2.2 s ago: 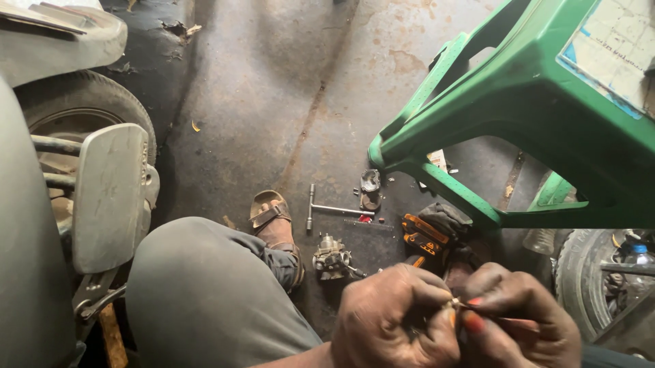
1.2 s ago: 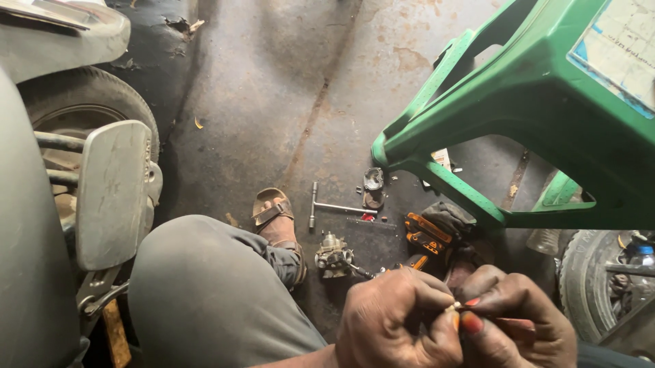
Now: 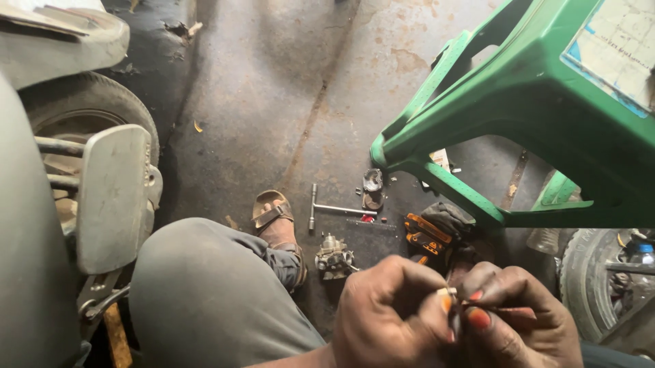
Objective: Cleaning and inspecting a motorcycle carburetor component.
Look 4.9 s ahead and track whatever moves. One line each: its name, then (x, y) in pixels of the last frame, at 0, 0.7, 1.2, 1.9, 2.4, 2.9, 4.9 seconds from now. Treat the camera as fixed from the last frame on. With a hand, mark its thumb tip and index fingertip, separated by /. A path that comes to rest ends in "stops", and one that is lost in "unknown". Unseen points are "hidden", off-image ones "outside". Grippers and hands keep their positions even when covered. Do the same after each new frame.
piece of reddish sandpaper: (504, 312) (493, 307) (482, 319) (507, 297) (504, 318) (492, 297) hidden
left hand: (448, 304)/(438, 297) (452, 306)/(436, 297) (442, 309)/(430, 303) (438, 296)/(436, 300) (447, 307)/(438, 304) (443, 311)/(423, 305) unknown
right hand: (478, 320)/(479, 309) (471, 311)/(478, 297) (466, 313)/(473, 306) (475, 301)/(480, 290) (473, 308)/(476, 301) (472, 300)/(476, 294) unknown

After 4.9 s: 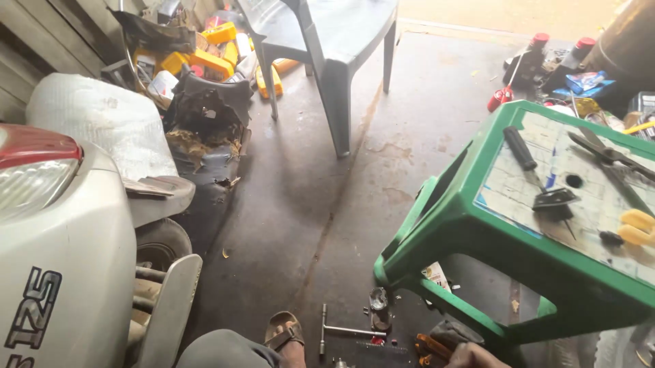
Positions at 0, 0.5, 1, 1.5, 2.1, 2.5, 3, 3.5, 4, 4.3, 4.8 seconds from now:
small brass carburetor jet: hidden hidden hidden (454, 357) outside outside outside stops

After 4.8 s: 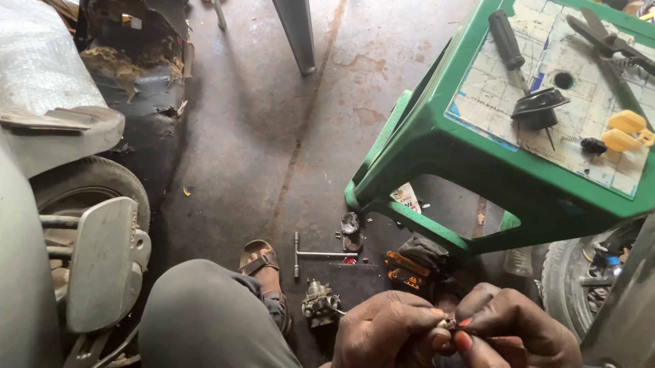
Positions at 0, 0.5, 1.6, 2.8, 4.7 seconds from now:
small brass carburetor jet: (446, 324) (448, 321) (437, 311) (432, 303) hidden
piece of reddish sandpaper: (487, 336) (497, 334) (484, 308) (457, 312) hidden
left hand: (449, 332)/(434, 320) (452, 332)/(435, 320) (437, 321)/(433, 316) (428, 303)/(423, 302) (433, 356)/(424, 352)
right hand: (471, 347)/(469, 339) (470, 334)/(477, 333) (509, 309)/(503, 294) (475, 334)/(462, 309) (452, 288)/(456, 285)

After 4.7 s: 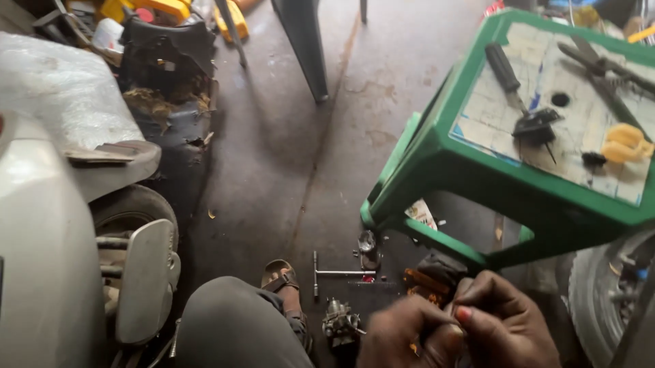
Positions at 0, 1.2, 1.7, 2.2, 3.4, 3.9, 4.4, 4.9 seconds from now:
small brass carburetor jet: hidden hidden (441, 321) (449, 335) (444, 332) (444, 324) (450, 334) (450, 338)
piece of reddish sandpaper: hidden (448, 309) (467, 321) (462, 326) (454, 340) (459, 339) (467, 338) (458, 351)
left hand: outside (461, 337)/(447, 332) (442, 327)/(435, 326) (450, 336)/(440, 331) (438, 329)/(434, 330) (438, 321)/(434, 325) (449, 336)/(442, 335) (448, 337)/(440, 329)
right hand: (465, 309)/(469, 307) (458, 321)/(464, 309) (472, 326)/(478, 315) (468, 320)/(472, 314) (467, 356)/(467, 341) (475, 345)/(473, 338) (479, 333)/(486, 321) (474, 349)/(481, 336)

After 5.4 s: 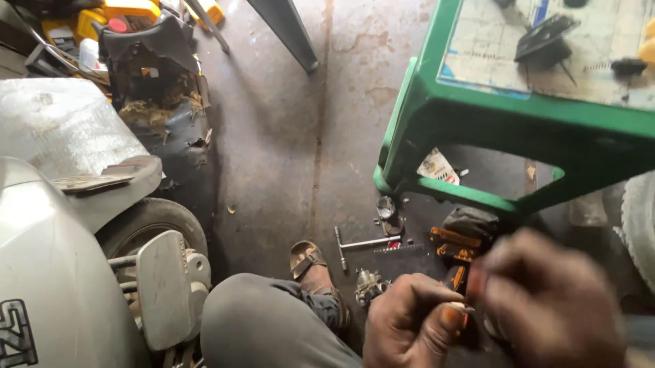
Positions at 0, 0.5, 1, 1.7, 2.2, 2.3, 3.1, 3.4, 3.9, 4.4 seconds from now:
small brass carburetor jet: (463, 308) (470, 326) (458, 307) (458, 294) (459, 296) (464, 303) (462, 306) (452, 298) (473, 338) (454, 311)
piece of reddish sandpaper: (476, 283) (487, 270) (505, 274) (476, 278) (475, 304) (483, 303) (484, 303) (467, 297) (475, 268) (473, 307)
left hand: (456, 315)/(453, 307) (454, 321)/(451, 312) (441, 300)/(442, 302) (449, 298)/(444, 303) (451, 303)/(448, 304) (454, 303)/(449, 302) (454, 307)/(450, 307) (443, 295)/(443, 307) (467, 326)/(459, 328) (456, 316)/(441, 324)
right hand: (485, 321)/(487, 306) (494, 263)/(496, 256) (519, 274)/(522, 260) (489, 310)/(492, 292) (492, 315)/(494, 294) (493, 313)/(494, 293) (498, 313)/(494, 283) (480, 315)/(476, 294) (487, 287)/(492, 279) (484, 325)/(483, 307)

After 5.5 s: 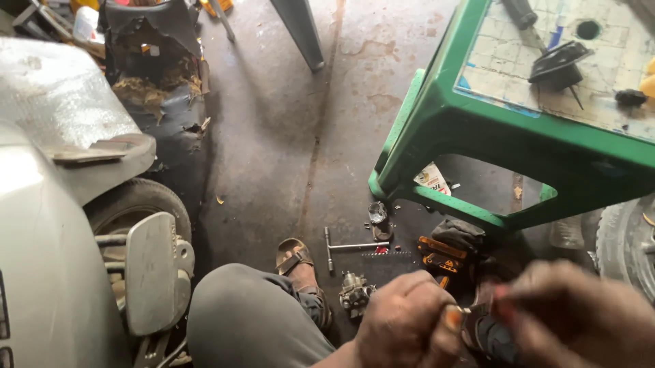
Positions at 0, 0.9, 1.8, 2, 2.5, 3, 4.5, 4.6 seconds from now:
small brass carburetor jet: (464, 311) (475, 331) (436, 285) (436, 283) (420, 269) (410, 255) (435, 282) (439, 291)
piece of reddish sandpaper: (498, 300) (489, 288) (472, 283) (460, 284) (440, 308) (433, 300) (479, 280) (479, 281)
left hand: (464, 325)/(451, 320) (462, 324)/(452, 322) (426, 284)/(425, 296) (423, 284)/(425, 292) (418, 275)/(417, 275) (410, 259)/(412, 263) (428, 285)/(431, 285) (428, 287)/(430, 288)
right hand: (509, 315)/(507, 292) (494, 306)/(494, 296) (489, 297)/(483, 278) (483, 298)/(476, 267) (454, 321)/(443, 287) (446, 328)/(441, 316) (488, 277)/(470, 261) (485, 280)/(475, 268)

